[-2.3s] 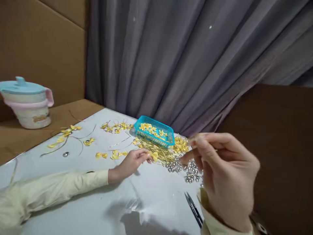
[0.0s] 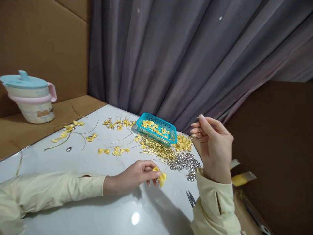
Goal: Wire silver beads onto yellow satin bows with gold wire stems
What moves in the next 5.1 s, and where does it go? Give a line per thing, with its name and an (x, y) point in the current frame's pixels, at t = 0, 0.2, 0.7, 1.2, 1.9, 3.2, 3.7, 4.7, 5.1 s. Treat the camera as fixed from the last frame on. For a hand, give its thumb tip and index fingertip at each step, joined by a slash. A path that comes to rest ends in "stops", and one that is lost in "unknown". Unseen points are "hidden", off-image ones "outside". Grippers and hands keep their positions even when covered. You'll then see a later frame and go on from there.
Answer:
yellow satin bow: (160, 176) (160, 177) (160, 177) (153, 181) (156, 181) (154, 175) (154, 180) (154, 174) (154, 179)
silver bead: (157, 180) (155, 180) (151, 180) (146, 179) (153, 181) (154, 185) (155, 188) (151, 183) (150, 181)
thin gold wire: (185, 145) (186, 145) (190, 145) (180, 171) (182, 176) hidden (173, 183) (169, 183) (169, 171)
left hand: (163, 173)/(161, 178) (164, 181)/(160, 176) (162, 178)/(160, 179) (161, 170)/(162, 182) (161, 168)/(157, 190) (156, 166)/(155, 177) (157, 168)/(156, 180) (156, 164)/(154, 177) (157, 168)/(155, 183)
right hand: (201, 118)/(201, 119) (200, 118)/(201, 120) (205, 127)/(205, 130) (202, 162)/(203, 167) (222, 153)/(226, 158) unknown

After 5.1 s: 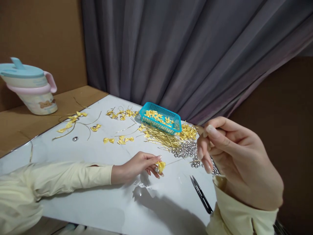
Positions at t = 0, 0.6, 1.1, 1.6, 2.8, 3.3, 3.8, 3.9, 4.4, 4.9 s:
yellow satin bow: (160, 167) (161, 170) (163, 171) (164, 174) (164, 180) (163, 179) stops
silver bead: (156, 168) (158, 170) (161, 173) hidden (161, 181) stops
thin gold wire: (180, 160) (184, 160) (186, 160) (191, 166) (166, 191) (166, 184) (169, 187) (167, 182) (168, 184) (167, 189)
left hand: (164, 156)/(162, 170) (165, 162)/(164, 173) (169, 181)/(170, 176) (169, 179)/(169, 179) (166, 178)/(164, 179) (166, 174)/(161, 180) (165, 172)/(161, 177) stops
right hand: (206, 129)/(210, 138) (220, 127)/(224, 136) (231, 120)/(232, 128) (234, 129)/(238, 132) (168, 178)/(167, 187) (171, 177)/(167, 180) (178, 188)/(172, 192) (172, 187)/(166, 195) (172, 188)/(168, 204) (172, 187)/(169, 206)

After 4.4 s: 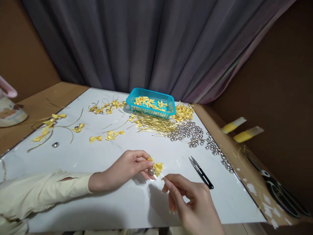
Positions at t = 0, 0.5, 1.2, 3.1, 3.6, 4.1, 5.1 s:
yellow satin bow: (156, 168) (156, 168) (156, 169) (156, 175) (157, 175) (159, 179) (161, 185)
silver bead: (152, 172) (152, 172) (152, 175) (146, 185) (146, 186) (146, 187) (149, 193)
thin gold wire: (161, 175) (161, 181) (161, 178) (155, 170) (154, 166) (158, 167) hidden
left hand: (157, 162)/(153, 169) (157, 163)/(153, 169) (156, 165)/(154, 170) (139, 184)/(160, 178) (142, 182)/(163, 176) (149, 178)/(158, 180) (151, 177)/(156, 182)
right hand: (166, 179)/(163, 196) (166, 179)/(164, 198) (165, 181)/(167, 202) (157, 185)/(150, 181) (156, 183)/(148, 190) (168, 164)/(168, 182) (155, 162)/(163, 182)

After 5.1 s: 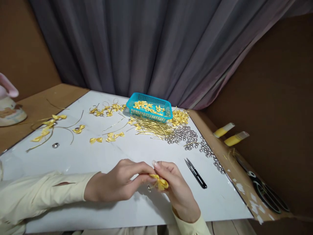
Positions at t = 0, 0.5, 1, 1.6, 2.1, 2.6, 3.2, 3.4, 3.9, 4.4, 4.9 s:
yellow satin bow: (159, 182) (157, 170) (156, 168) (151, 156) (150, 154) (150, 152) (149, 150) (151, 153) (153, 158) (154, 160) (152, 154)
silver bead: (149, 189) (146, 178) (149, 182) (147, 167) (148, 164) (148, 162) (146, 160) (146, 162) (148, 163) (153, 159) (153, 155)
thin gold wire: hidden hidden (160, 153) (162, 151) (148, 158) (151, 161) (155, 164) (167, 160) (169, 151) (174, 149) hidden
left hand: (151, 175)/(156, 179) (150, 169)/(153, 173) (152, 165)/(152, 170) (152, 154)/(147, 158) (153, 151)/(146, 156) (151, 151)/(146, 157) (149, 148)/(144, 153) (150, 150)/(145, 154) (151, 154)/(148, 158) (150, 156)/(148, 160) (149, 153)/(148, 157)
right hand: (155, 161)/(161, 180) (151, 154)/(160, 168) (164, 130)/(173, 143) (172, 146)/(166, 153) (151, 167)/(148, 168) (150, 165)/(145, 163) (163, 161)/(154, 159) (185, 142)/(176, 146) (176, 138)/(173, 136) (182, 137)/(183, 134) (156, 153)/(160, 162)

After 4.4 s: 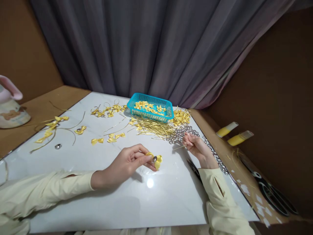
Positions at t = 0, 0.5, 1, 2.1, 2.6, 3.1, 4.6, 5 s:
yellow satin bow: (156, 161) (154, 154) (152, 154) (154, 161) (155, 162) (155, 168) (150, 152) (144, 179)
silver bead: (155, 159) (154, 155) hidden (149, 165) (152, 165) (153, 169) (148, 155) (148, 157)
left hand: (152, 156)/(149, 160) (150, 153)/(150, 157) (151, 152)/(150, 156) (149, 158)/(150, 164) (153, 157)/(153, 164) (156, 158)/(154, 168) (152, 151)/(151, 160) (154, 154)/(155, 162)
right hand: (184, 136)/(185, 134) (158, 153)/(162, 163) (150, 156)/(149, 160) (151, 165)/(152, 170) (150, 167)/(161, 173) (154, 164)/(159, 173) (154, 156)/(155, 160) (155, 152)/(160, 163)

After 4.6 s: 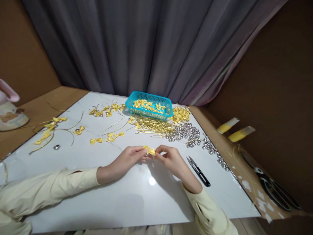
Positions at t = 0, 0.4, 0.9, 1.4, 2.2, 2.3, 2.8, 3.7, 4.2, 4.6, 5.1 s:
yellow satin bow: (149, 151) (143, 177) (152, 159) (151, 160) (148, 163) (150, 160) (152, 157) (147, 164) (150, 155) (149, 151) (148, 150)
silver bead: (147, 153) (147, 156) (147, 159) (148, 163) hidden hidden hidden hidden (150, 158) (149, 154) hidden
left hand: (151, 149)/(150, 158) (153, 152)/(154, 161) (155, 166)/(156, 160) (153, 156)/(152, 167) (151, 154)/(143, 168) (151, 155)/(146, 165) (151, 159)/(149, 162) (152, 159)/(147, 165) (151, 153)/(148, 158) (148, 151)/(146, 156) (147, 150)/(147, 154)
right hand: (153, 154)/(155, 158) (154, 151)/(159, 161) (155, 145)/(160, 159) (161, 147)/(159, 145) (147, 168)/(151, 171) (147, 166)/(155, 168) (147, 163)/(156, 167) (145, 165)/(152, 171) (149, 151)/(155, 161) (148, 158)/(156, 159) (150, 152)/(151, 158)

